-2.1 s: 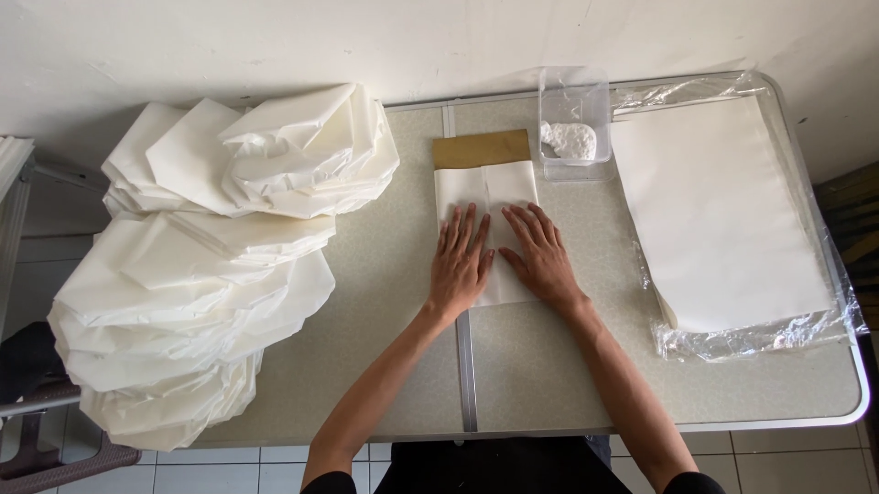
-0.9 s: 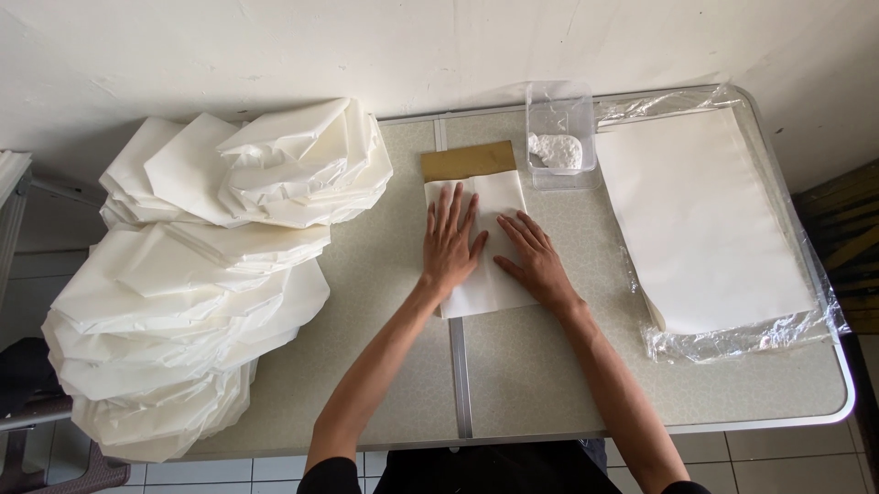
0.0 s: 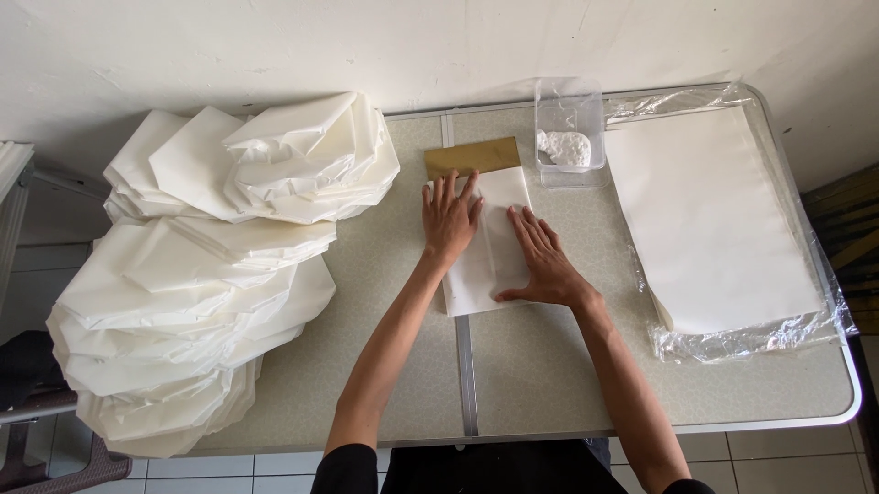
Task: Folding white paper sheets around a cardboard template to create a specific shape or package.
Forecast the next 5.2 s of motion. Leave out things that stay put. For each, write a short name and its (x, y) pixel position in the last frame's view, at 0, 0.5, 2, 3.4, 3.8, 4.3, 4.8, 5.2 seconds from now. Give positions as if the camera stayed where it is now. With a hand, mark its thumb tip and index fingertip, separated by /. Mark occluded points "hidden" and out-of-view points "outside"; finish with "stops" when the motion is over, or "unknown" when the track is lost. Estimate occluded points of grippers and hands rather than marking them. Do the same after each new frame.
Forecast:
left hand: (483, 200)/(476, 175) (480, 185)/(467, 176) (448, 244)/(418, 210) (468, 270)/(478, 263) (460, 271)/(471, 264) (472, 279)/(455, 271) (502, 304)/(473, 272) (482, 274)/(461, 270)
right hand: (490, 303)/(507, 211) (494, 314)/(508, 210) (532, 240)/(543, 206) (508, 263)/(474, 235) (511, 267)/(474, 236) (511, 319)/(496, 240) (516, 305)/(487, 237) (531, 297)/(500, 233)

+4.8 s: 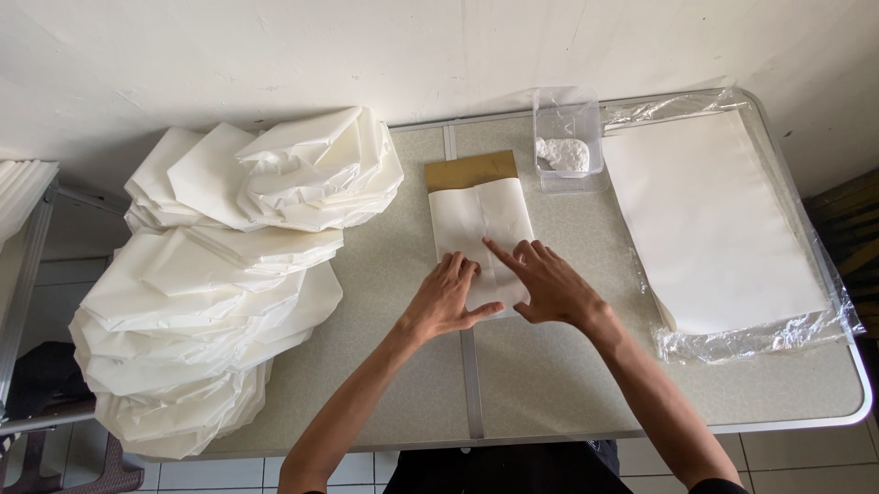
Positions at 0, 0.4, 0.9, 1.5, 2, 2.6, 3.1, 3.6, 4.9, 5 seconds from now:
left hand: (504, 306)/(476, 277) (485, 278)/(464, 275) (498, 270)/(469, 267) (492, 241)/(491, 242) (507, 240)/(507, 232) (444, 285)/(459, 261) (457, 279)/(456, 272) (458, 308)/(460, 277) (466, 282)/(467, 251) (465, 283)/(466, 250)
right hand: (519, 308)/(489, 242) (534, 300)/(502, 238) (521, 270)/(510, 211) (512, 262)/(507, 213) (510, 264)/(505, 215) (504, 271)/(502, 221) (503, 296)/(467, 260) (509, 284)/(481, 255) (492, 273)/(492, 211) (485, 279)/(480, 212)

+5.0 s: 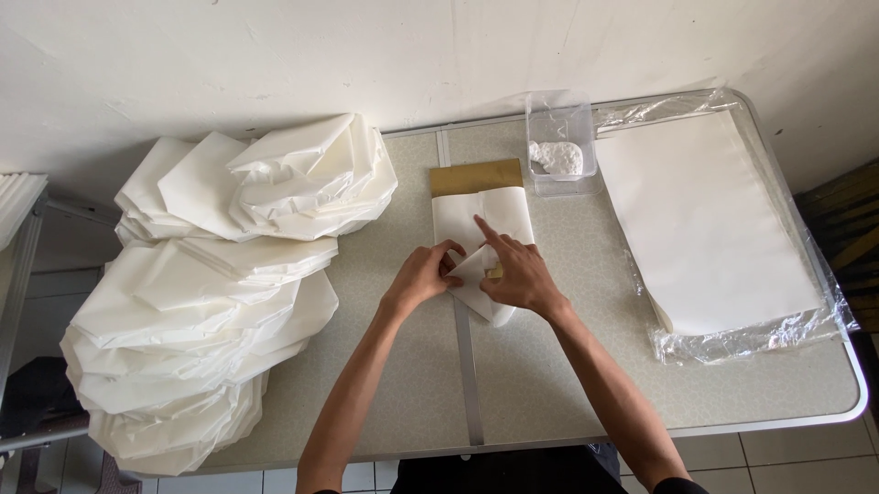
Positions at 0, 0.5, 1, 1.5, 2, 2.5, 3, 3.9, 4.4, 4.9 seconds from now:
left hand: (463, 288)/(463, 256) (457, 267)/(459, 259) (457, 277)/(454, 267) (465, 278)/(457, 272) (464, 279)/(456, 274) (462, 283)/(459, 273) (465, 276)/(458, 252) (479, 278)/(455, 198) (490, 251)/(457, 196) (494, 246)/(450, 202)
right hand: (483, 285)/(476, 218) (472, 251)/(468, 213) (475, 244)/(472, 214) (537, 283)/(517, 233) (524, 296)/(515, 250) (526, 281)/(523, 244) (521, 269)/(523, 240) (487, 242)/(519, 194) (486, 231)/(515, 192) (507, 253)/(520, 200)

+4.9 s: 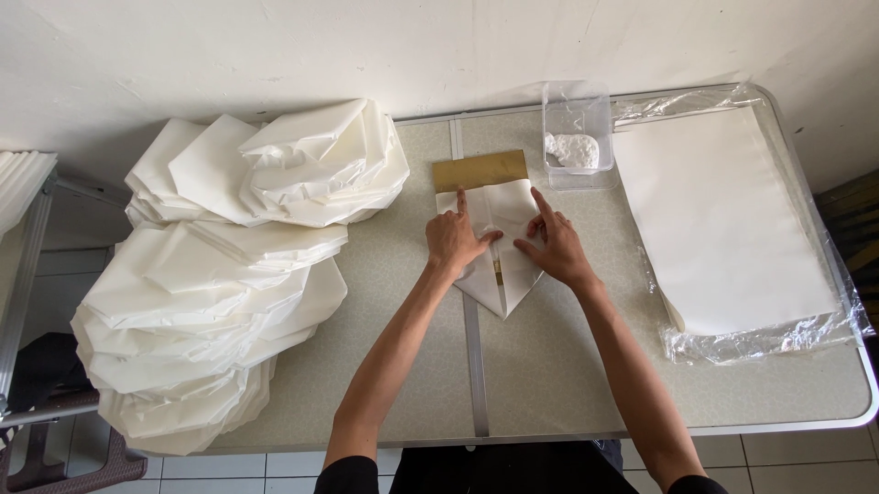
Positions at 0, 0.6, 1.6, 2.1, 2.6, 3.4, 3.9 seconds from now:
left hand: (504, 237)/(461, 192) (492, 226)/(460, 192) (496, 229)/(461, 190) (496, 229)/(460, 189) (489, 217)/(446, 182) (483, 254)/(459, 187) (485, 250)/(459, 184)
right hand: (517, 244)/(532, 191) (496, 227)/(531, 175) (509, 309)/(539, 239) (503, 328)/(536, 235) (456, 262)/(491, 189) (468, 253)/(515, 173) (488, 319)/(510, 233)

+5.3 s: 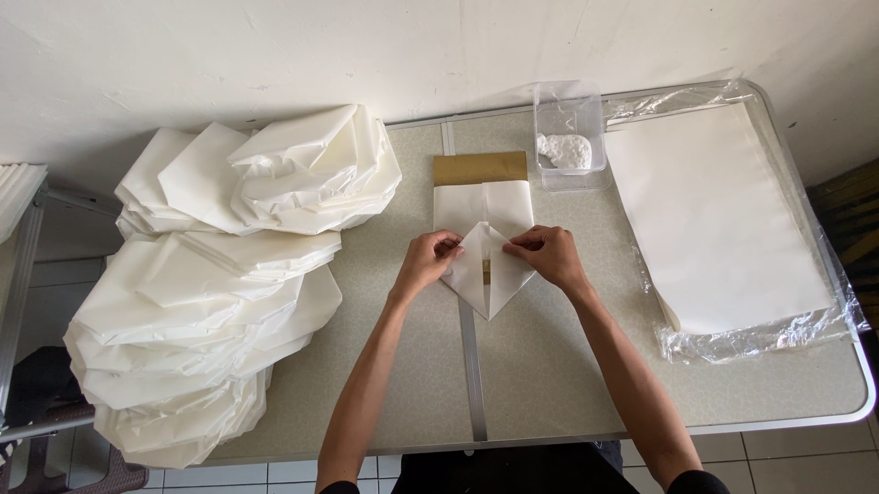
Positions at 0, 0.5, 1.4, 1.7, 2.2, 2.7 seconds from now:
left hand: (460, 252)/(464, 244) (463, 244)/(467, 235) (468, 257)/(450, 261) (467, 260)/(457, 250) (466, 263)/(469, 243) (467, 260)/(476, 244)
right hand: (504, 249)/(508, 242) (509, 245)/(509, 238) (508, 259)/(517, 234) (510, 261)/(511, 223) (512, 259)/(507, 228) (513, 258)/(507, 231)

